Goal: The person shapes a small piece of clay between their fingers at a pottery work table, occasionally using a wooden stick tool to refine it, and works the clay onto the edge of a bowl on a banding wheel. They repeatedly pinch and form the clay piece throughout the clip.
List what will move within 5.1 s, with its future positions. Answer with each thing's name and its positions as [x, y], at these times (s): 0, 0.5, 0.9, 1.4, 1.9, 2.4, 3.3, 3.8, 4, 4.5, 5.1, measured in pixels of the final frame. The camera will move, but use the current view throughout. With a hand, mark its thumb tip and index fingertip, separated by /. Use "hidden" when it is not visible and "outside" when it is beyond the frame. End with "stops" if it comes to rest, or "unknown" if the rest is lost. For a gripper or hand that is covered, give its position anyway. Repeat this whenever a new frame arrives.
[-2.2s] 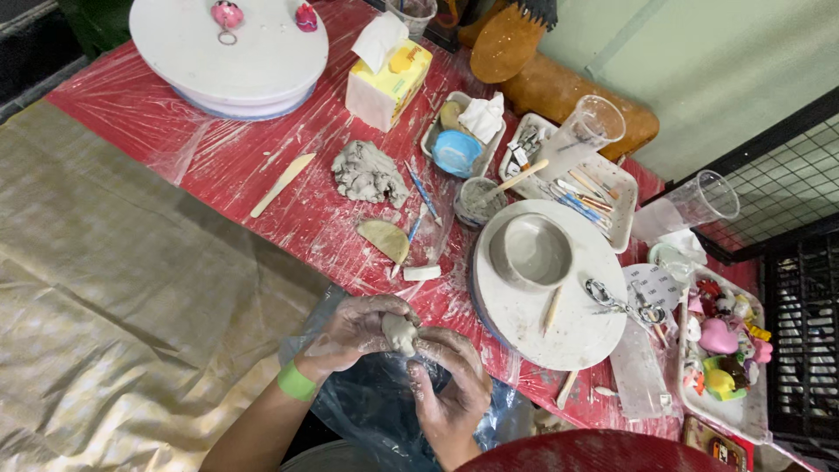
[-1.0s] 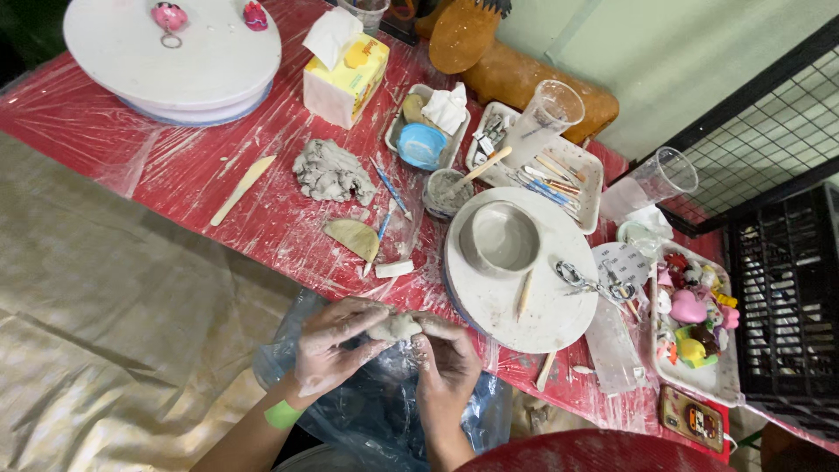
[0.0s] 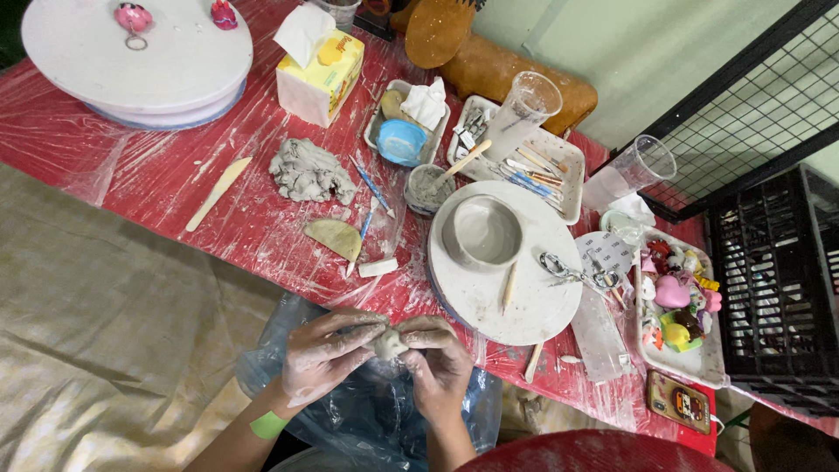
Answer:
small gray clay figure: [388, 345] [413, 337] [422, 349] [421, 358] [423, 363] [437, 335] [450, 354] [445, 356] [446, 359] [448, 352] [449, 369]
left hand: [376, 349]/[378, 328] [400, 358]/[410, 319] [410, 369]/[420, 330] [408, 378]/[425, 338] [410, 383]/[430, 343] [423, 352]/[442, 308] [437, 365]/[457, 351] [441, 368]/[448, 336] [438, 369]/[452, 353] [430, 360]/[458, 322] [432, 388]/[464, 328]
right hand: [401, 352]/[408, 342] [440, 358]/[457, 347] [439, 363]/[456, 350] [442, 372]/[455, 362] [443, 375]/[462, 369] [450, 357]/[464, 330] [449, 370]/[466, 356] [444, 374]/[475, 362] [445, 374]/[474, 364] [443, 366]/[471, 369] [474, 364]/[447, 318]

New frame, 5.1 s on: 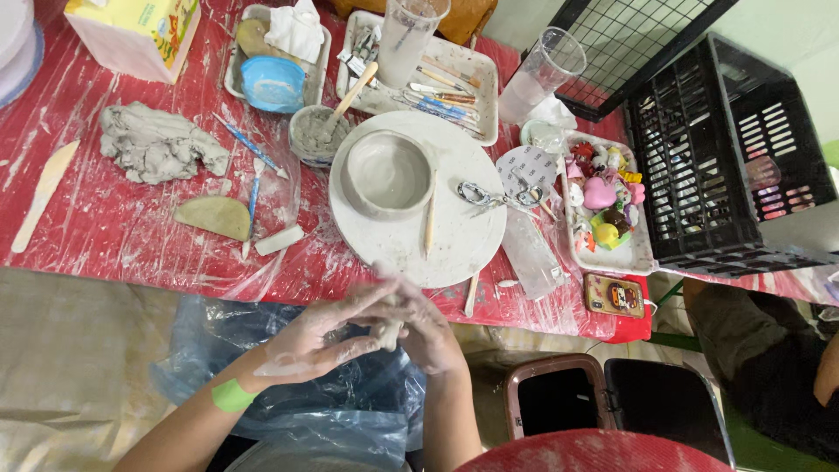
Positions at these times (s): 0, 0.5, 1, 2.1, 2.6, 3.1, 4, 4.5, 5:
small gray clay figure: [388, 326] [389, 306] [382, 308] [381, 307] [386, 318] [380, 310] [208, 268] [253, 276] [290, 292]
left hand: [372, 351]/[391, 284] [375, 342]/[366, 281] [377, 330]/[375, 289] [373, 322]/[377, 293] [385, 335]/[378, 306] [376, 328]/[372, 293] [192, 272]/[205, 245] [251, 287]/[237, 254] [300, 297]/[272, 287]
right hand: [414, 314]/[382, 274] [402, 316]/[415, 285] [404, 320]/[406, 292] [399, 319]/[404, 307] [406, 323]/[404, 320] [405, 321]/[409, 303] [169, 139]/[160, 84] [294, 244]/[284, 232] [326, 304]/[307, 275]

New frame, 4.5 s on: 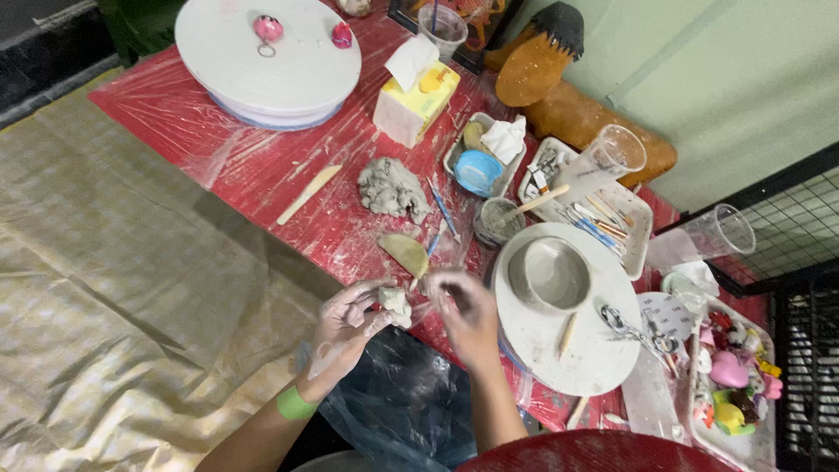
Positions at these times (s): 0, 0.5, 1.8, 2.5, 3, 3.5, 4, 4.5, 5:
small gray clay figure: [395, 305] [431, 334] [506, 351] [512, 325] [500, 319] [503, 331] [503, 336] [508, 399] [466, 360]
pointed wooden sculpting stick: [561, 326] [561, 326] [561, 326] [559, 331] [558, 334] [565, 394] [572, 438] [562, 421] [544, 411]
left hand: [390, 314]/[390, 283] [435, 342]/[426, 325] [500, 380]/[509, 382] [470, 335]/[515, 346] [494, 335]/[502, 304] [495, 342]/[511, 307] [500, 352]/[518, 319] [498, 412]/[527, 367] [461, 360]/[478, 332]
right hand: [433, 293]/[430, 281] [450, 358]/[450, 326] [520, 394]/[530, 385] [535, 329]/[539, 311] [537, 351]/[561, 334] [540, 409]/[553, 386] [562, 436]/[558, 423] [546, 421]/[545, 406] [524, 407]/[567, 384]

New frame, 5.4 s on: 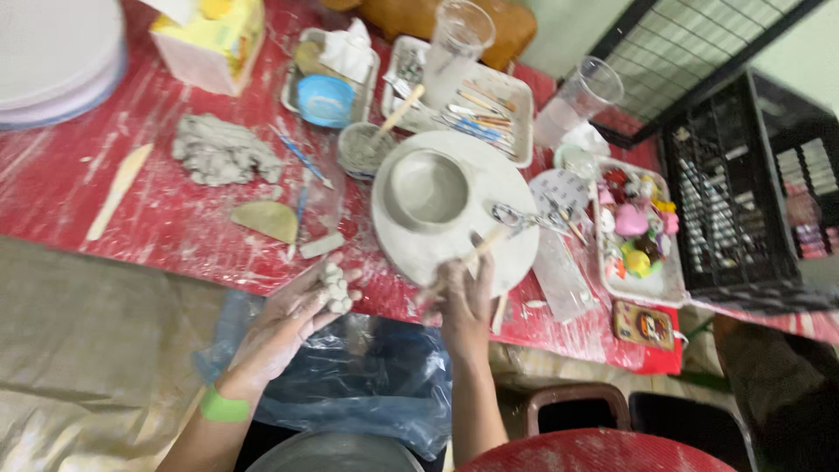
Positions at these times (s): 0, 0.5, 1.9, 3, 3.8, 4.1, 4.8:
small gray clay figure: [334, 288] [224, 283] [368, 309] [380, 314] [373, 303] [377, 308] [381, 309]
pointed wooden sculpting stick: [463, 264] [270, 103] [448, 299] [465, 307] [443, 351] [436, 364] [432, 366]
left hand: [325, 293]/[342, 261] [216, 295]/[212, 255] [363, 333]/[364, 259] [380, 349]/[389, 272] [367, 330]/[361, 251] [364, 333]/[371, 254] [368, 336]/[375, 260]
right hand: [451, 270]/[472, 239] [228, 75]/[236, 67] [438, 297]/[423, 299] [438, 312]/[426, 315] [429, 326]/[417, 318] [420, 346]/[419, 333] [394, 336]/[413, 341]

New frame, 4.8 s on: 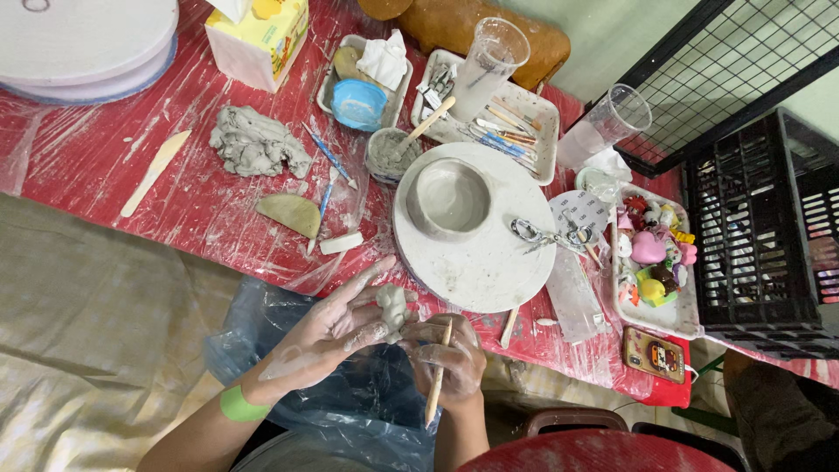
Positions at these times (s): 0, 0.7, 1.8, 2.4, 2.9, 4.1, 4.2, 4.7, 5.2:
pointed wooden sculpting stick: [438, 374] [440, 371] [455, 394] [417, 397] [451, 357] [466, 363] [483, 373] [452, 388] [429, 384]
left hand: [378, 337]/[390, 263] [379, 336]/[387, 260] [395, 343]/[360, 258] [387, 336]/[342, 259] [392, 334]/[352, 255] [394, 340]/[361, 272] [392, 339]/[359, 268] [394, 337]/[355, 268] [391, 331]/[348, 261]
right hand: [402, 340]/[421, 347] [401, 338]/[435, 343] [432, 366]/[447, 358] [399, 363]/[418, 362] [417, 335]/[432, 322] [455, 332]/[452, 311] [482, 351]/[470, 311] [433, 355]/[441, 350] [408, 352]/[423, 352]

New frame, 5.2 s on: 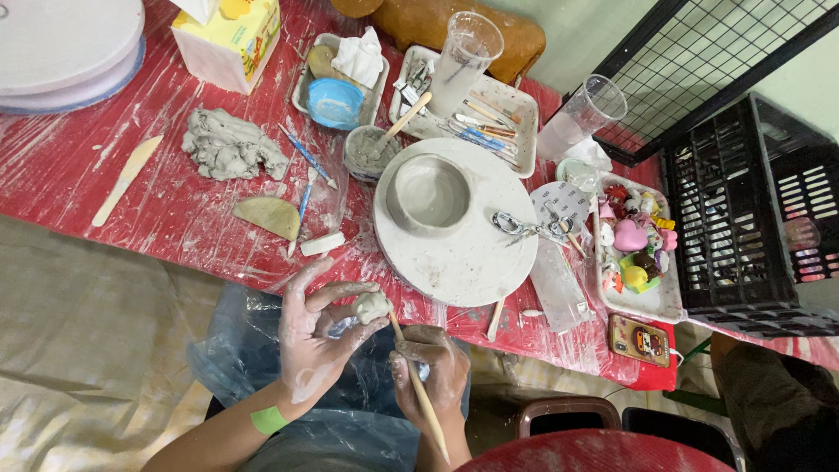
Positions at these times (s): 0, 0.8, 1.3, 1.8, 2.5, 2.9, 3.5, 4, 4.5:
small gray clay figure: [371, 307] [362, 299] [357, 292] [359, 289] [381, 295] [391, 290] [445, 272] [432, 274] [433, 272]
pointed wooden sculpting stick: [417, 380] [420, 385] [410, 378] [445, 379] [437, 359] [441, 376] [471, 326] [469, 302] [467, 302]
left hand: [378, 329]/[330, 262] [370, 321]/[318, 257] [368, 315]/[320, 250] [366, 311]/[324, 244] [382, 323]/[349, 247] [389, 311]/[367, 238] [437, 280]/[463, 241] [420, 284]/[423, 243] [417, 286]/[426, 265]
right hand: [395, 349]/[409, 348] [400, 356]/[411, 352] [393, 354]/[402, 351] [424, 348]/[421, 333] [397, 328]/[424, 326] [412, 330]/[434, 345] [463, 289]/[474, 283] [448, 280]/[460, 277] [444, 280]/[456, 279]

